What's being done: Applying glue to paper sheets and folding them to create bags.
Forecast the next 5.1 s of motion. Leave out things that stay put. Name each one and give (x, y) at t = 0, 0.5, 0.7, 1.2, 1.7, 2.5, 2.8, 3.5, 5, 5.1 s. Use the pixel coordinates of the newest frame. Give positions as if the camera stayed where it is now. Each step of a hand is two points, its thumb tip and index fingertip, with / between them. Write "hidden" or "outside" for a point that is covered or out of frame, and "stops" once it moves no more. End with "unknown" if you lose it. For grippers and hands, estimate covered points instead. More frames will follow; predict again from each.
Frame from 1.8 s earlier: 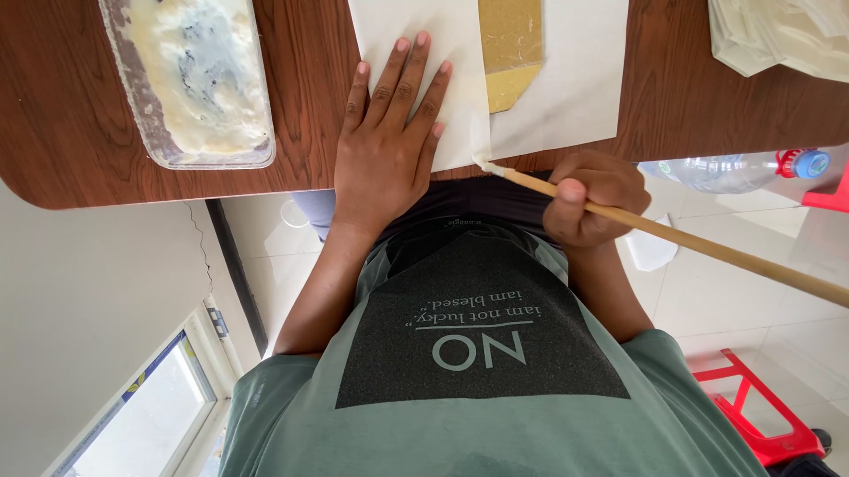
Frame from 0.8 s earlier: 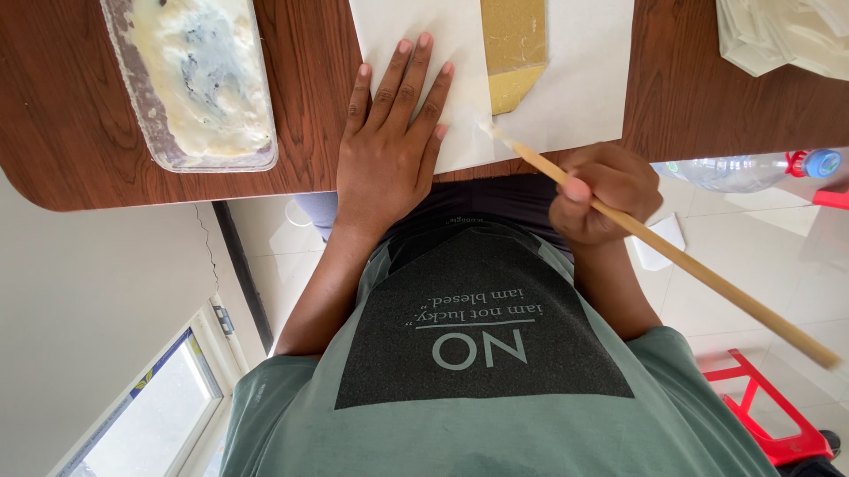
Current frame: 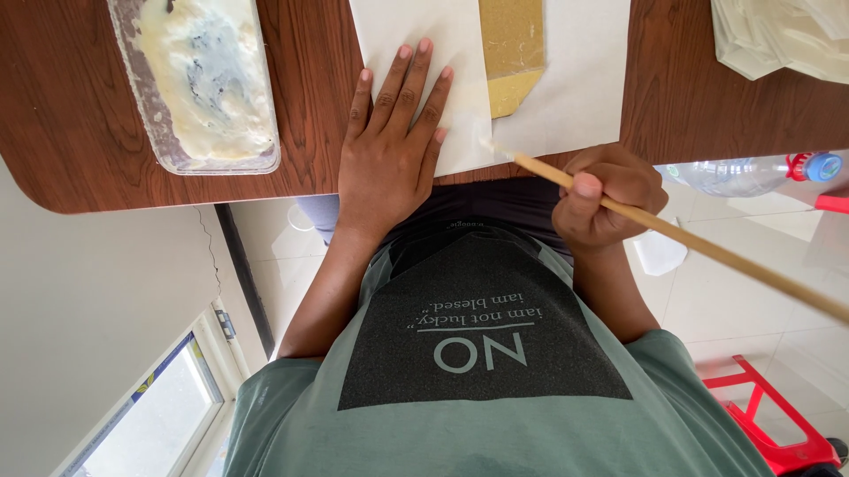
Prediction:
wooden glue brush: (674, 233) (666, 185) (609, 162) (284, 113) (171, 71) (174, 56) stops
white paper sheet for a bag: (490, 76) (490, 76) (490, 76) (490, 76) (490, 76) (490, 76) (477, 5) outside outside outside
left hand: (439, 124)/(448, 68) (435, 131)/(432, 68) (449, 177)/(442, 147) (181, 164)/(202, 158) (99, 107)/(114, 106) (403, 77)/(417, 41) outside (425, 1)/outside (415, 1)/outside outside
right hand: (586, 176)/(589, 182) (633, 169)/(622, 160) (528, 152)/(525, 141) (395, 20)/outside (267, 85)/outside outside outside outside outside outside

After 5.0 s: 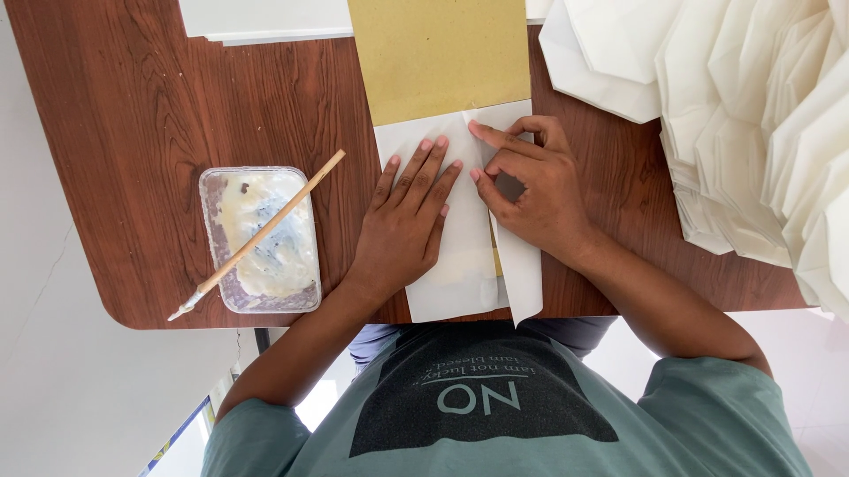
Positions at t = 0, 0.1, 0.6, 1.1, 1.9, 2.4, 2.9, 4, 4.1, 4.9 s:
white paper sheet for a bag: (464, 212) (465, 213) (465, 216) (466, 222) (465, 218) (471, 228) (466, 224) (475, 253) (474, 255) (465, 254)
left hand: (444, 202)/(461, 160) (444, 202)/(461, 160) (445, 205)/(462, 163) (442, 212)/(456, 172) (444, 209)/(455, 164) (445, 209)/(455, 168) (449, 213)/(454, 167) (469, 331)/(465, 267) (460, 322)/(456, 281) (414, 316)/(442, 282)
right hand: (479, 163)/(494, 182) (480, 163)/(493, 182) (475, 167)/(490, 185) (510, 165)/(506, 139) (466, 217)/(472, 151) (487, 364)/(482, 309) (457, 232)/(463, 159) (542, 300)/(540, 284) (540, 303)/(536, 287) (539, 295)/(529, 273)

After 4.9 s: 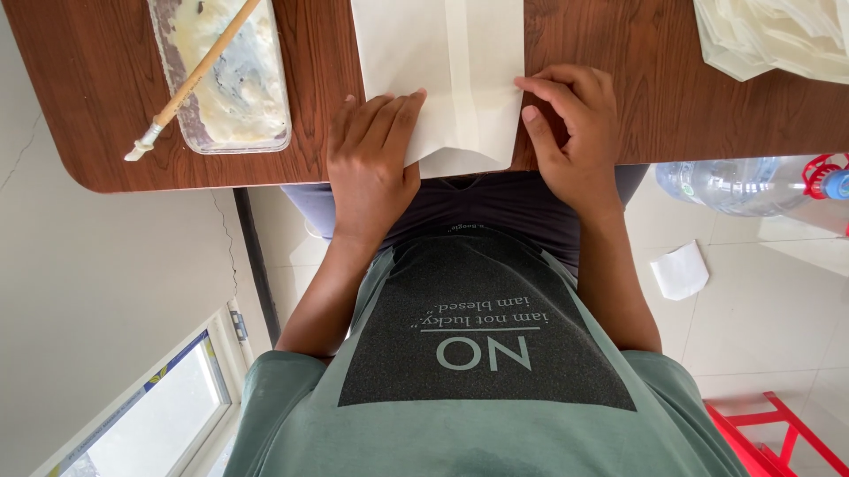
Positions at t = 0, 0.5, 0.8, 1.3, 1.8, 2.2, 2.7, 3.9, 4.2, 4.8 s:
white paper sheet for a bag: (446, 73) (440, 63) (438, 44) (435, 36) (437, 34) (437, 38) (439, 40) (441, 48) stops
left hand: (391, 151)/(418, 95) (443, 114)/(435, 65) (415, 78)/(424, 75) (426, 27)/(423, 39) (420, 13)/(422, 0) (410, 29)/(428, 9) (423, 64)/(433, 5) (400, 55)/(392, 63) (399, 55)/(393, 63) (398, 76)/(407, 75)
right hand: (528, 104)/(517, 81) (483, 100)/(489, 99) (481, 78)/(492, 86) (448, 30)/(462, 54) (449, 15)/(452, 11) (454, 14)/(442, 15) (448, 48)/(442, 4) (478, 59)/(485, 56) (480, 55)/(490, 53) (469, 56)/(469, 59)

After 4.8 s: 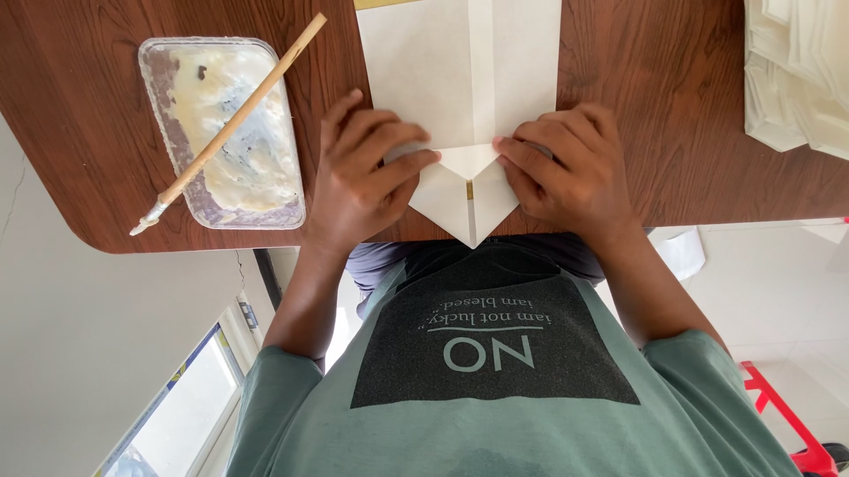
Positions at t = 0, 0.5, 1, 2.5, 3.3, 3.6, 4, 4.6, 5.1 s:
wooden glue brush: (229, 127) (229, 127) (229, 127) (218, 119) (381, 184) (409, 168) (387, 150) (362, 98) outside
white paper sheet for a bag: (463, 113) (462, 115) (463, 115) (488, 105) stops
left hand: (422, 152)/(432, 157) (413, 166)/(431, 167) (419, 169)/(429, 179) (182, 134)/(186, 128) (322, 199)/(166, 176) (314, 199)/(176, 173) (316, 198)/(179, 172) (315, 200)/(178, 172) (322, 265)/(278, 252)
right hand: (501, 141)/(501, 147) (496, 171)/(481, 175) (500, 187)/(505, 186) (348, 142)/(377, 146) (256, 153)/(248, 143) (266, 165)/(265, 151) (273, 158)/(278, 142) (262, 141)/(266, 127) outside

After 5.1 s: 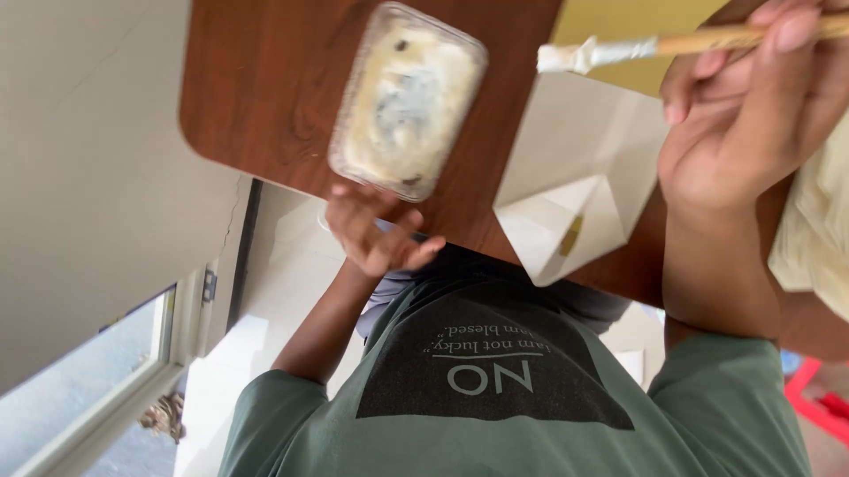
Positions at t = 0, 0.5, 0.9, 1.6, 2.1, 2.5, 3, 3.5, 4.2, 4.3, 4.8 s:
wooden glue brush: (716, 40) (812, 161) (838, 195) (717, 318) (788, 236) (777, 221) (772, 236) (767, 309) (777, 182) (774, 212) (777, 180)
left hand: (440, 244)/(410, 218) (550, 223)/(558, 198) (601, 229)/(631, 186) (591, 238)/(625, 173) (578, 239)/(619, 169) (576, 239)/(617, 165) (574, 239)/(614, 164) (576, 236)/(615, 180) (569, 241)/(608, 174) (566, 241)/(607, 176) (560, 240)/(606, 167)
right hand: (799, 29)/(784, 14) (791, 155)/(761, 145) (798, 191)/(762, 183) (628, 252)/(629, 241) (680, 214)/(665, 207) (657, 214)/(644, 209) (677, 202)/(652, 209) (677, 255)/(668, 242) (675, 186)/(662, 184) (674, 193)/(655, 198) (698, 195)/(672, 197)

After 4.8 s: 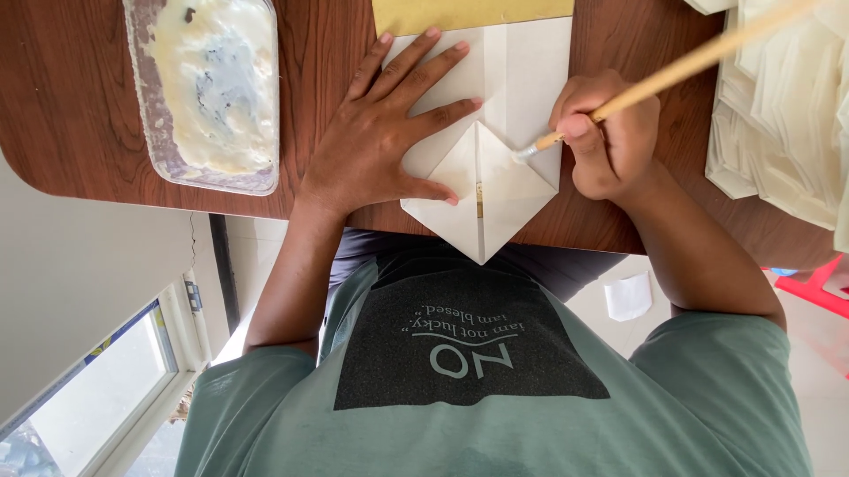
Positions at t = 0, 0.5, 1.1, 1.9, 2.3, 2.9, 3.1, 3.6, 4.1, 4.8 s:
wooden glue brush: (663, 80) (612, 61) (659, 88) (580, 293) (665, 108) (678, 98) (647, 72) (663, 113) (632, 78) (574, 203)
left hand: (455, 199)/(478, 104) (456, 197)/(480, 104) (454, 200)/(479, 103) (461, 197)/(479, 101) (460, 200)/(479, 99) (459, 201)/(479, 99) (464, 199)/(479, 98) (465, 199)/(480, 98) (465, 201)/(480, 101) (406, 177)/(421, 180)
right hand: (569, 120)/(559, 125) (540, 111)/(537, 118) (540, 135)/(526, 129) (497, 211)/(520, 198) (540, 117)/(538, 115) (574, 120)/(569, 118) (557, 97)/(552, 105) (540, 123)/(545, 122) (553, 106)/(563, 124) (457, 210)/(459, 186)

